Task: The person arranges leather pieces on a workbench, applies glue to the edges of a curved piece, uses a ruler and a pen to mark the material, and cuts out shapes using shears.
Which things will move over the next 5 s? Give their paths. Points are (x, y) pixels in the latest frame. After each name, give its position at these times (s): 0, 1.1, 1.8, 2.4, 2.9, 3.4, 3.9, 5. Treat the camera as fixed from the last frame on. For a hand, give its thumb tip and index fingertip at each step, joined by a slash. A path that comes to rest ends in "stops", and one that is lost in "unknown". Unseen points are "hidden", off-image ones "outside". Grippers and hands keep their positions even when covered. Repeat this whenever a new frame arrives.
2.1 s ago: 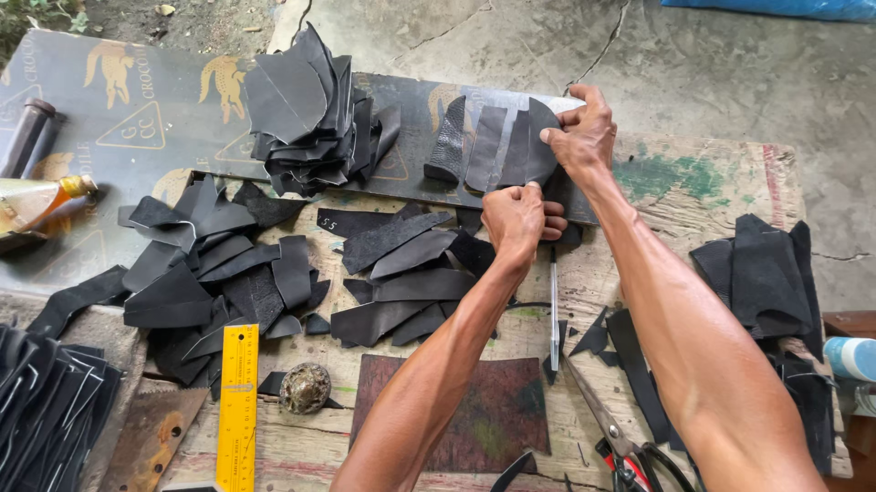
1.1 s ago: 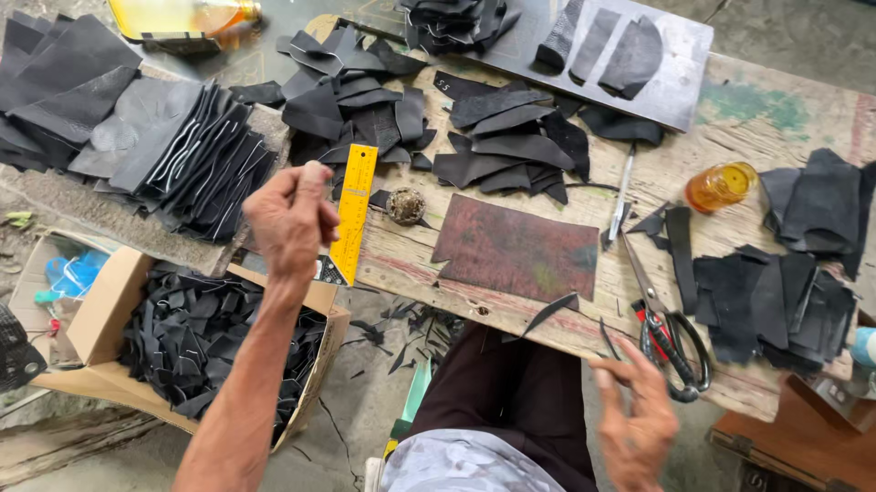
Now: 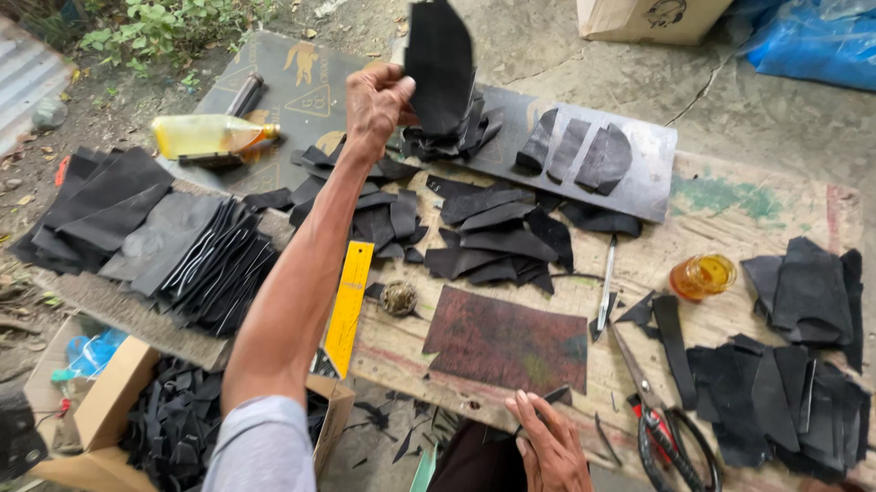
large curved black leather piece: (439, 66) (521, 384) (531, 383) (530, 383) (525, 383) (522, 396) stops
left hand: (410, 83)/(414, 74) (505, 355)/(513, 339) (493, 395)/(475, 350) (505, 389)/(498, 365) (553, 373)/(559, 350) (543, 382)/(559, 367) (542, 387)/(551, 361) (444, 379)/(442, 375)
right hand: (526, 433)/(522, 394) (570, 428)/(597, 380) (578, 423)/(610, 378) (574, 425)/(609, 381) (588, 427)/(616, 384) (589, 425)/(611, 383) (576, 428)/(608, 385) (577, 429)/(608, 385)

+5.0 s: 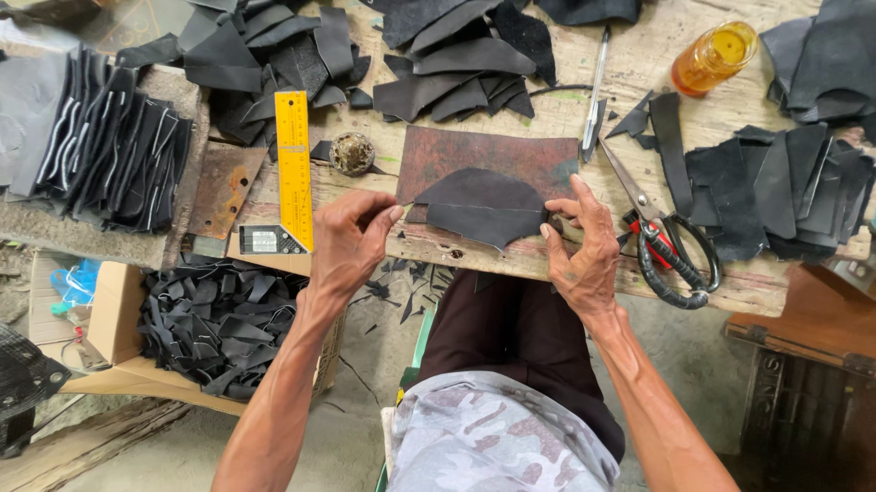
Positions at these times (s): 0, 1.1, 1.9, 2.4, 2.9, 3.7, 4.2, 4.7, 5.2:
large curved black leather piece: (479, 208) (479, 208) (479, 208) (479, 208) (479, 208) (479, 208) (483, 226) (470, 210) (494, 210)
glue-crusted jar lid: (352, 153) (442, 294) (471, 332) (465, 322) (495, 243) (745, 85) (739, 58) stops
left hand: (395, 211)/(393, 207) (436, 305)/(429, 280) (434, 326)/(457, 305) (445, 346)/(454, 299) (514, 292)/(488, 226) (719, 88)/(689, 69) (440, 232)/(420, 199) (477, 163)/(482, 140) (491, 177)/(503, 141)
right hand: (545, 229)/(576, 176) (462, 349)/(448, 305) (470, 367)/(484, 307) (492, 368)/(485, 306) (593, 251)/(648, 228) (708, 139)/(820, 53) (531, 264)/(562, 203) (537, 266)/(570, 203) (553, 261)/(570, 207)

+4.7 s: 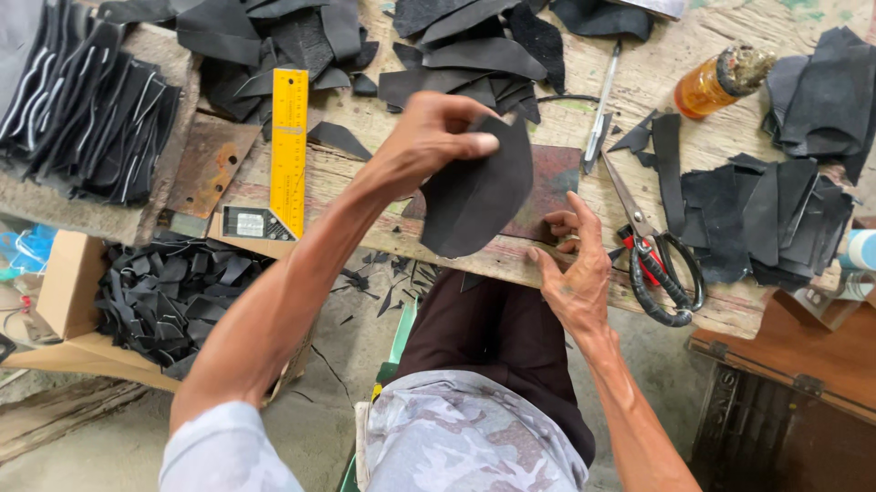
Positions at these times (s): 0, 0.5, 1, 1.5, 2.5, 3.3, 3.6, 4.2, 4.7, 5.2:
large curved black leather piece: (478, 189) (500, 193) (493, 209) (498, 200) (494, 203) (507, 204) stops
yellow try-square ruler: (289, 152) (289, 152) (289, 152) (289, 152) (289, 152) (289, 152) (288, 138) (263, 129) (302, 124) (507, 297)
left hand: (489, 143)/(494, 121) (495, 160)/(509, 125) (513, 178)/(544, 168) (415, 191)/(432, 157) (430, 218)/(438, 171) (398, 171)/(405, 158) (319, 174)/(271, 140) (289, 164)/(263, 146) (292, 134)/(316, 153) (486, 301)/(489, 317)
right hand: (532, 251)/(571, 192) (549, 247)/(571, 196) (546, 246)/(576, 193) (533, 245)/(580, 186) (532, 234)/(574, 178) (575, 236)/(593, 228) (560, 273)/(572, 265) (546, 291)/(566, 295) (557, 292)/(564, 271) (515, 302)/(529, 221)

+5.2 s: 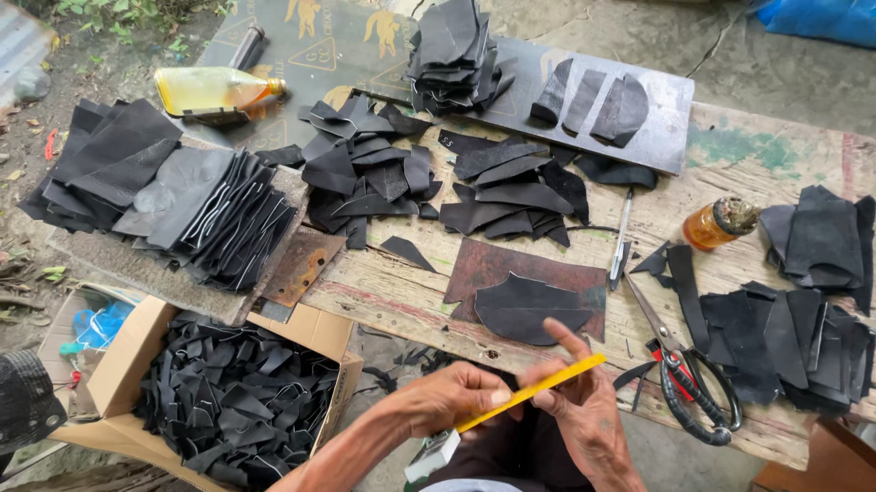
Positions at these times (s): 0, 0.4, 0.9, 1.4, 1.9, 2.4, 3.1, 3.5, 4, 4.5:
yellow try-square ruler: (531, 391) (540, 395) (497, 269) (517, 293) (514, 291) (516, 291) (516, 290) (516, 290) (517, 293) (508, 289)
left hand: (513, 395)/(515, 415) (476, 415)/(485, 383) (446, 278)/(454, 278) (489, 286)/(497, 282) (488, 285)/(492, 280) (488, 285)/(495, 278) (488, 281)/(489, 279) (488, 284)/(490, 279) (480, 276)/(479, 273) (483, 280)/(485, 269)
right hand: (538, 396)/(551, 329) (545, 386)/(549, 363) (534, 373)/(546, 342) (504, 376)/(510, 336) (506, 379)/(509, 338) (505, 382)/(508, 341) (507, 380)/(510, 339) (506, 378)/(511, 338) (513, 377)/(515, 341) (563, 416)/(570, 407)

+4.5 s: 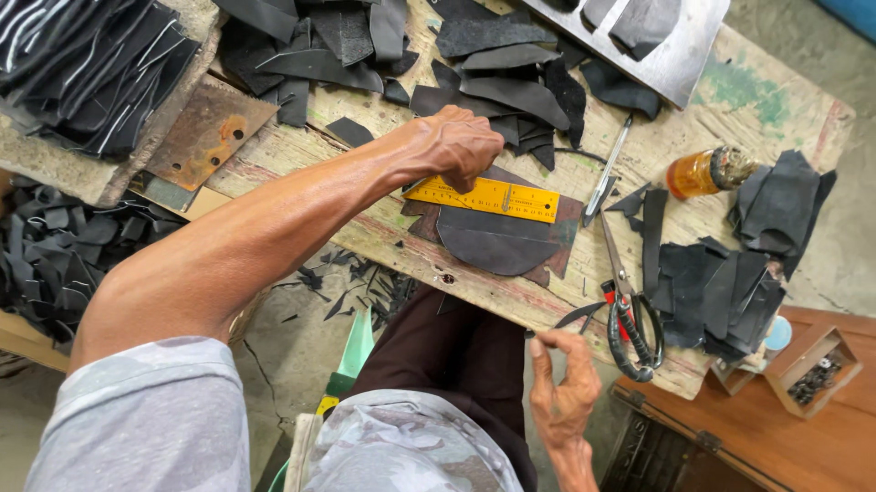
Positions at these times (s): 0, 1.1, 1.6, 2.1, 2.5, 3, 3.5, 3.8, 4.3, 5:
yellow try-square ruler: (483, 195) (514, 191) (511, 186) (513, 177) (509, 180) (513, 186) (507, 185) (512, 184) (515, 188) (502, 188)
clear white pen: (608, 165) (608, 165) (608, 165) (608, 165) (608, 165) (608, 165) (608, 165) (608, 165) (608, 165) (646, 184)
left hand: (456, 180)/(460, 168) (472, 169)/(473, 164) (462, 156)/(466, 154) (468, 155)/(469, 148) (468, 157)/(470, 153) (468, 162)/(470, 156) (458, 162)/(456, 159) (464, 167)/(466, 160) (460, 174)/(471, 168) (458, 172)/(459, 168)
right hand: (535, 341)/(544, 333) (502, 345)/(510, 349) (496, 369)/(518, 375) (508, 382)/(514, 383) (509, 372)/(511, 375) (506, 369)/(517, 369) (600, 318)/(604, 309) (623, 282)/(631, 273) (650, 173)/(655, 171) (668, 201)/(656, 170)

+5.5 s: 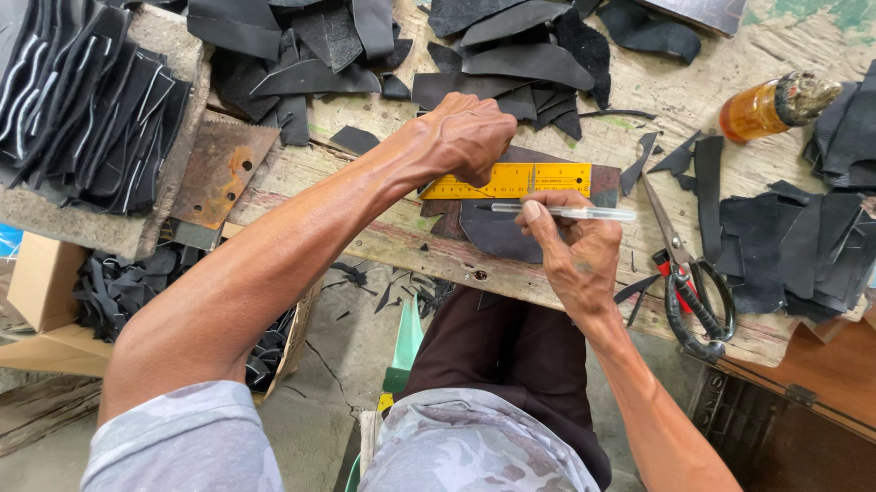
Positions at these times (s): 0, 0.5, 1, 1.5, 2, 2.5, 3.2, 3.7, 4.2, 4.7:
large curved black leather piece: (498, 228) (498, 228) (498, 228) (498, 228) (498, 228) (498, 228) (537, 227) (479, 253) (486, 237) (480, 228)
yellow try-square ruler: (508, 180) (505, 179) (505, 178) (471, 139) (364, 120) (374, 129) stops
clear white pen: (558, 210) (556, 196) (665, 197) (682, 91) (672, 65) stops
black-handled shears: (679, 256) (679, 256) (679, 256) (679, 256) (679, 256) (701, 266) (708, 277) (725, 331) (568, 416) (521, 387)
left hand: (467, 167)/(465, 160) (467, 167)/(468, 157) (466, 164)/(466, 160) (430, 144)/(424, 146) (339, 150)/(329, 141) (437, 203)/(417, 180) (500, 232)/(483, 205) (465, 241)/(457, 201) (484, 263)/(484, 220) (496, 280)/(474, 206)
right hand: (530, 207)/(528, 202) (529, 194)/(528, 193) (629, 190)/(628, 190) (673, 120)/(688, 127) (681, 170)/(696, 182) (704, 326)/(715, 315) (712, 332)/(739, 291) (720, 424)/(723, 359) (533, 441)/(547, 424) (490, 416)/(519, 395)

